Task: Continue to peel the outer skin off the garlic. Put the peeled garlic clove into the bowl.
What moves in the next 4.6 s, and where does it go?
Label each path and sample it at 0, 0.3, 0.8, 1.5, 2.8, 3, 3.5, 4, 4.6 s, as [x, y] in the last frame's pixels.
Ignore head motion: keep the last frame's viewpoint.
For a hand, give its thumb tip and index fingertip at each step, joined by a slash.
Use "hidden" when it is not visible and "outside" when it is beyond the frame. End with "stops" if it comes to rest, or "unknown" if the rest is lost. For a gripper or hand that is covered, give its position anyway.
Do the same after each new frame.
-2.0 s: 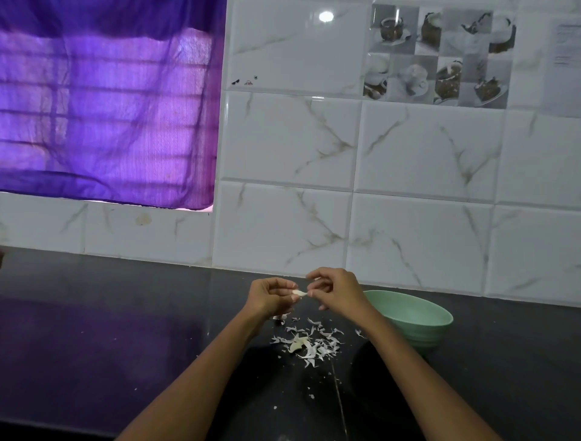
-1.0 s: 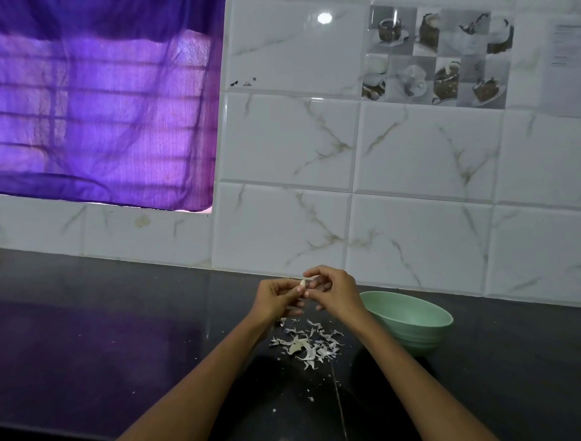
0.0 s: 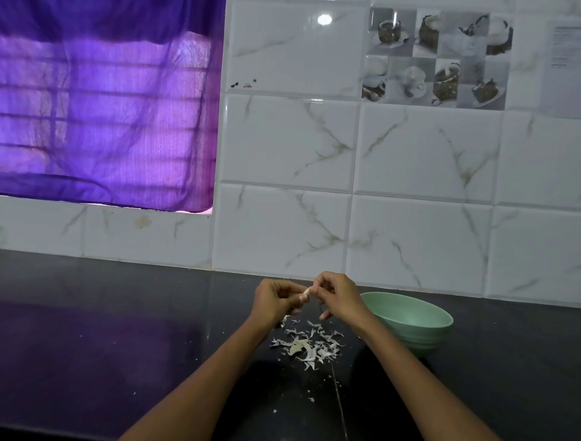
small white garlic clove: [306, 293] [299, 288] [305, 289] [300, 290] [372, 259] [384, 258] hidden hidden hidden
left hand: [307, 297]/[310, 292] [299, 294]/[297, 286] [308, 297]/[309, 287] [295, 287]/[300, 280] [337, 281]/[334, 290] [377, 300]/[369, 320] [366, 304]/[365, 318] [297, 312]/[294, 306] [298, 308]/[289, 320]
right hand: [309, 288]/[313, 293] [302, 293]/[307, 299] [305, 293]/[305, 295] [308, 277]/[311, 289] [373, 251]/[368, 257] [388, 260]/[381, 259] [408, 292]/[389, 285] [300, 322]/[298, 320] [301, 334]/[294, 333]

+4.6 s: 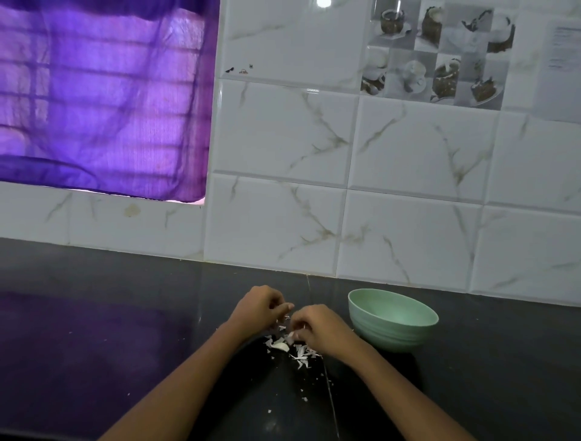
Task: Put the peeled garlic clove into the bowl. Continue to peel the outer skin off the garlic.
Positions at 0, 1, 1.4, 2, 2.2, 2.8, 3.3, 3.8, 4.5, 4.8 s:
pale garlic clove: hidden [304, 304] [304, 296] [305, 302] [303, 301] [296, 303] hidden hidden [286, 278] [287, 280]
left hand: [292, 305]/[283, 317] [300, 304]/[304, 313] [306, 303]/[305, 315] [305, 305]/[308, 306] [302, 304]/[304, 306] [299, 302]/[300, 313] [271, 286]/[269, 307] [283, 300]/[281, 303] [288, 281]/[295, 281] [289, 283]/[294, 285]
right hand: [295, 331]/[287, 330] [311, 299]/[298, 285] [301, 300]/[299, 289] [300, 304]/[306, 293] [303, 303]/[307, 303] [294, 303]/[297, 303] [300, 295]/[295, 296] [303, 314]/[296, 317] [288, 277]/[286, 275] [287, 278]/[288, 278]

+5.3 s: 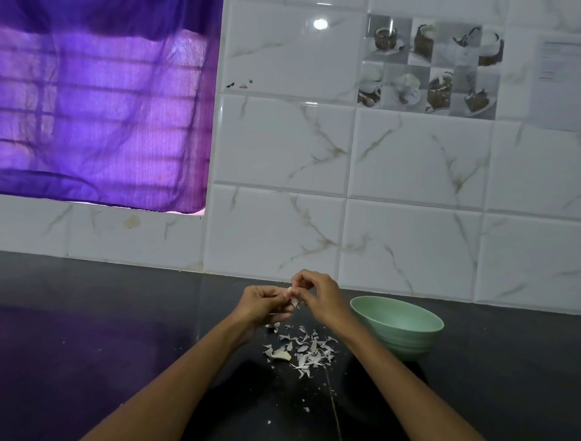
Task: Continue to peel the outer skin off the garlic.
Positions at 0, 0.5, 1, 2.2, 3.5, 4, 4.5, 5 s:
pale garlic clove: [290, 291] [266, 290] [293, 295] [291, 293] [291, 307] [292, 304] [292, 301] [293, 296]
left hand: [291, 294]/[297, 297] [266, 283]/[277, 286] [295, 298]/[296, 299] [293, 296]/[297, 300] [291, 306]/[290, 319] [295, 303]/[297, 315] [292, 302]/[298, 310] [293, 297]/[298, 303]
right hand: [289, 289]/[292, 292] [296, 291]/[296, 292] [291, 291]/[295, 296] [299, 313]/[297, 313] [295, 295]/[292, 289] [294, 289]/[298, 296] [298, 283]/[301, 289] [304, 286]/[306, 298]

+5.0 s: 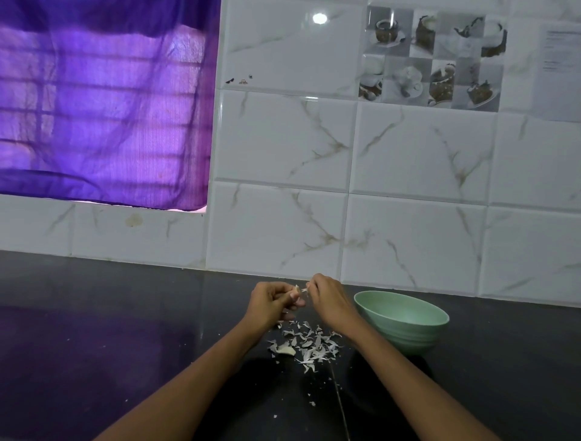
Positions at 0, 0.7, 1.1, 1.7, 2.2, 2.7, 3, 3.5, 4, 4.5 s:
pale garlic clove: [296, 291] [295, 302] [297, 307] [288, 292] [294, 301] [292, 304] [297, 294] [295, 300] stops
left hand: [297, 292]/[302, 297] [295, 301]/[300, 309] [294, 305]/[301, 313] [289, 294]/[297, 301] [292, 298]/[296, 308] [290, 304]/[293, 316] [297, 293]/[303, 304] [302, 303]/[297, 309] [297, 306]/[298, 310] [293, 304]/[298, 312]
right hand: [307, 281]/[310, 292] [298, 298]/[292, 298] [302, 297]/[297, 298] [304, 307]/[294, 306] [293, 291]/[298, 296] [291, 302]/[290, 301] [298, 287]/[296, 290] [291, 297]/[294, 299] [301, 291]/[301, 298] [296, 299]/[292, 295]

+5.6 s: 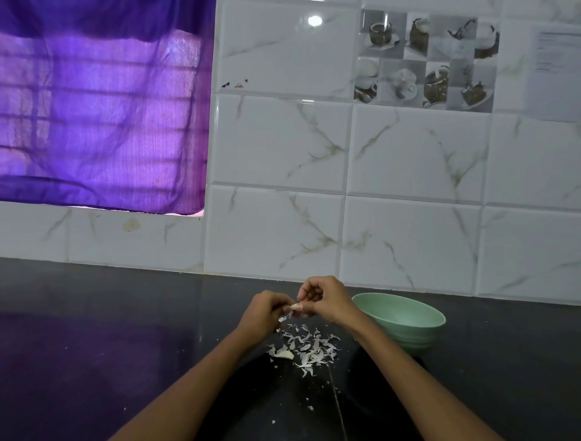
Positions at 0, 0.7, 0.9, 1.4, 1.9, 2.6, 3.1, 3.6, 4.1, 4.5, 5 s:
pale garlic clove: [295, 307] [290, 296] [290, 295] [286, 291] [294, 304] [298, 292] [292, 294] [292, 295] [288, 295] [292, 300] [296, 300]
left hand: [287, 308]/[297, 312] [291, 304]/[299, 300] [289, 302]/[298, 298] [288, 295]/[293, 290] [297, 303]/[301, 313] [284, 300]/[281, 322] [294, 297]/[299, 293] [291, 300]/[296, 294] [289, 300]/[289, 293] [292, 302]/[293, 308] [290, 299]/[299, 305]
right hand: [294, 309]/[300, 301] [295, 301]/[301, 298] [296, 301]/[300, 299] [298, 286]/[297, 290] [294, 301]/[294, 305] [299, 291]/[298, 281] [298, 288]/[298, 276] [291, 297]/[294, 280] [295, 294]/[289, 288] [292, 297]/[291, 300] [295, 299]/[297, 296]

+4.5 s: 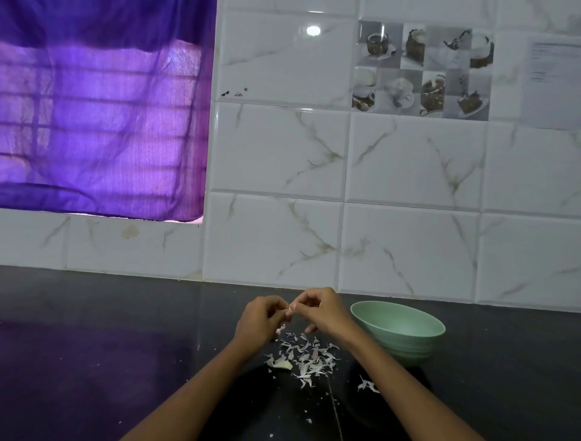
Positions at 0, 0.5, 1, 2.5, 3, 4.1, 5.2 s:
left hand: [291, 311]/[292, 317] [288, 307]/[298, 314] [290, 306]/[301, 312] [288, 304]/[295, 306] [289, 309]/[293, 314] [287, 310]/[297, 317] [285, 299]/[288, 316]
right hand: [291, 305]/[290, 309] [294, 307]/[296, 304] [297, 306]/[298, 306] [296, 301]/[297, 307] [304, 293]/[301, 299] [297, 301]/[302, 306] [288, 303]/[288, 305]

